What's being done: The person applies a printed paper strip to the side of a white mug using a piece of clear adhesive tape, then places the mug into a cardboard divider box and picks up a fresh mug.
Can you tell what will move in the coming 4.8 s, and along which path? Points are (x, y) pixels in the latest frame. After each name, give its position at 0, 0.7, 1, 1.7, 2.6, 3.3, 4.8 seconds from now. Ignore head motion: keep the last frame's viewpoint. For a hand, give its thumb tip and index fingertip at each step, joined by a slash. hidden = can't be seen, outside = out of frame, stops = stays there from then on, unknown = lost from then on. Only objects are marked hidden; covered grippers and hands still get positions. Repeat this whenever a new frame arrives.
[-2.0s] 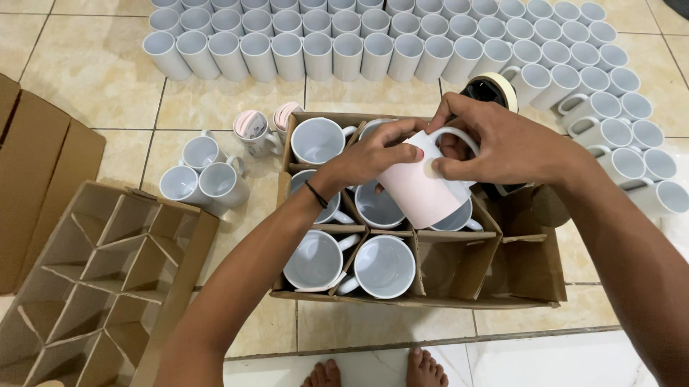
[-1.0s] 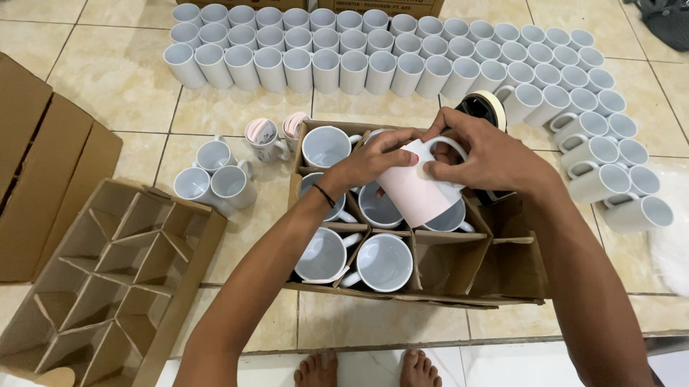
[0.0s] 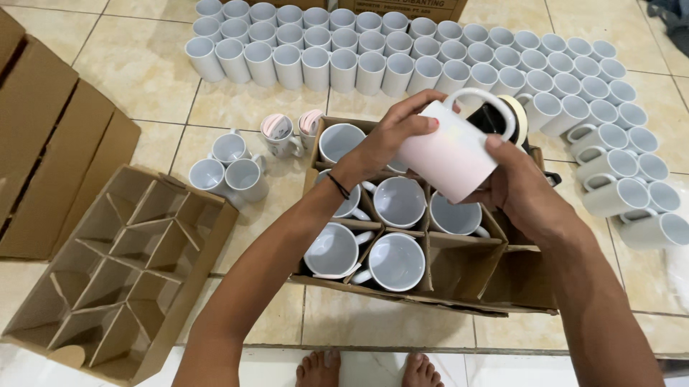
white mug: (450, 148) (267, 102) (157, 132) (188, 148) (178, 138) (180, 133) (400, 146)
printed paper strip: hidden hidden hidden hidden hidden (226, 80) (425, 119)
left hand: (434, 123)/(450, 106) (227, 116)/(273, 87) (106, 151)/(145, 112) (140, 155)/(188, 131) (131, 153)/(174, 120) (124, 148)/(175, 110) (385, 151)/(389, 122)
right hand: (489, 137)/(453, 132) (278, 165)/(293, 93) (254, 112)/(255, 108) (277, 119)/(272, 119) (272, 94)/(275, 101) (237, 65)/(245, 63) (429, 133)/(424, 126)

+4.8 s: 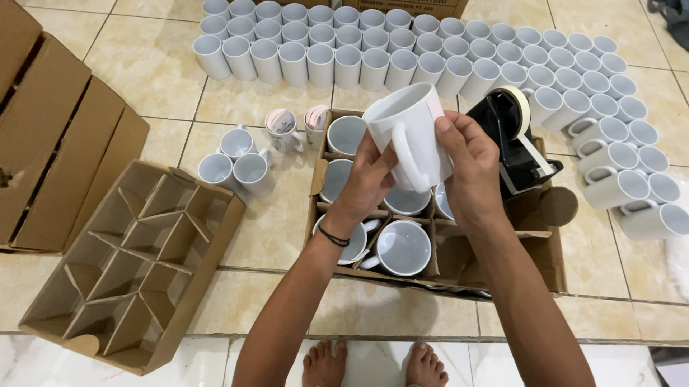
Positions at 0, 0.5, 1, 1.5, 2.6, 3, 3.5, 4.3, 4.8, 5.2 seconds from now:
white mug: (410, 137) (420, 134) (420, 128) (439, 141) (443, 161) (435, 162) (437, 162) (444, 169) stops
printed paper strip: (435, 110) (449, 113) (445, 107) (461, 110) (457, 139) (444, 141) (444, 144) (450, 152) stops
left hand: (395, 142)/(398, 115) (402, 144)/(403, 112) (399, 132)/(402, 101) (375, 112)/(388, 85) (443, 126)/(438, 117) (423, 136)/(425, 128) (425, 142)/(427, 130) (432, 155)/(435, 136) (432, 155)/(429, 131) (432, 155)/(429, 132)
right hand: (439, 123)/(433, 117) (463, 135)/(450, 112) (467, 132)/(440, 109) (491, 123)/(436, 139) (470, 149)/(448, 132) (523, 126)/(456, 127) (566, 157)/(553, 165) (559, 159)/(554, 159) (556, 179)/(572, 176) (553, 184)/(580, 172)

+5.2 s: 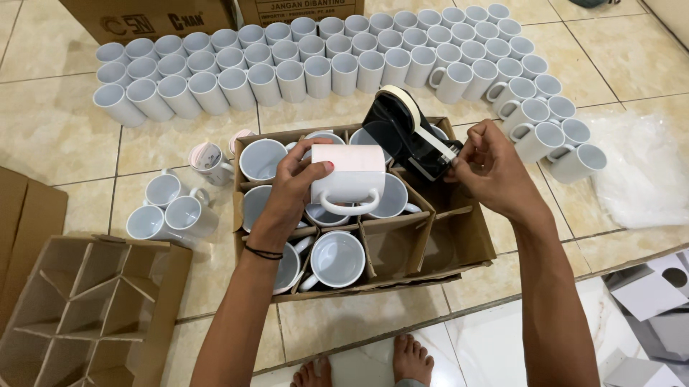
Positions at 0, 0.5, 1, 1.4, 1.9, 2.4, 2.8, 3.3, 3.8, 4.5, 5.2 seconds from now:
white mug: (348, 176) (346, 168) (342, 163) (337, 160) (342, 159) (348, 162) (345, 157) stops
piece of adhesive tape: (453, 160) (427, 159) (358, 182) (355, 180) (350, 176) (353, 174) (349, 169) (359, 171) (357, 179) (363, 177) (365, 175)
left hand: (331, 166)/(329, 141) (330, 167)/(325, 141) (345, 182)/(321, 141) (345, 184)/(317, 143) (329, 171)/(312, 135) (328, 174)/(320, 137) (330, 175)/(313, 134) (329, 176)/(309, 136) (338, 183)/(311, 140) stops
right hand: (453, 164)/(471, 148) (432, 162)/(467, 168) (363, 174)/(397, 181) (358, 175)/(398, 183) (359, 172)/(398, 145) (343, 185)/(380, 120) (342, 171)/(403, 114) (367, 169)/(401, 126) (355, 189)/(402, 124) (369, 179)/(404, 123) (371, 173)/(403, 127)

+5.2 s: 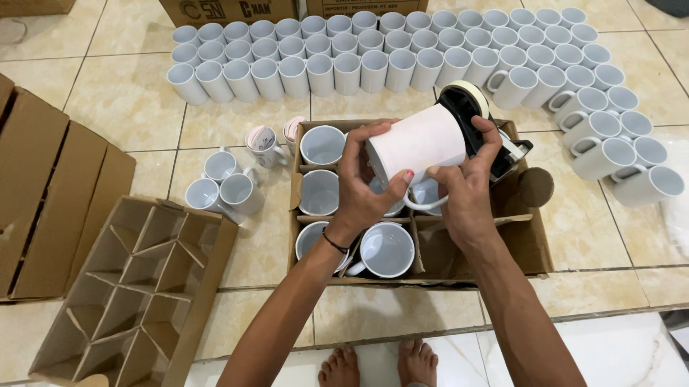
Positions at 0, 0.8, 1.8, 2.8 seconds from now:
white mug: (417, 147) (418, 148) (424, 162) (409, 171)
printed paper strip: (419, 143) (421, 144) (425, 168) (406, 177)
left hand: (410, 175)/(385, 130) (413, 177)/(388, 131) (396, 156)/(400, 122) (386, 152)/(396, 140)
right hand: (436, 168)/(475, 125) (436, 172)/(477, 128) (460, 146)/(452, 129) (527, 132)/(521, 140)

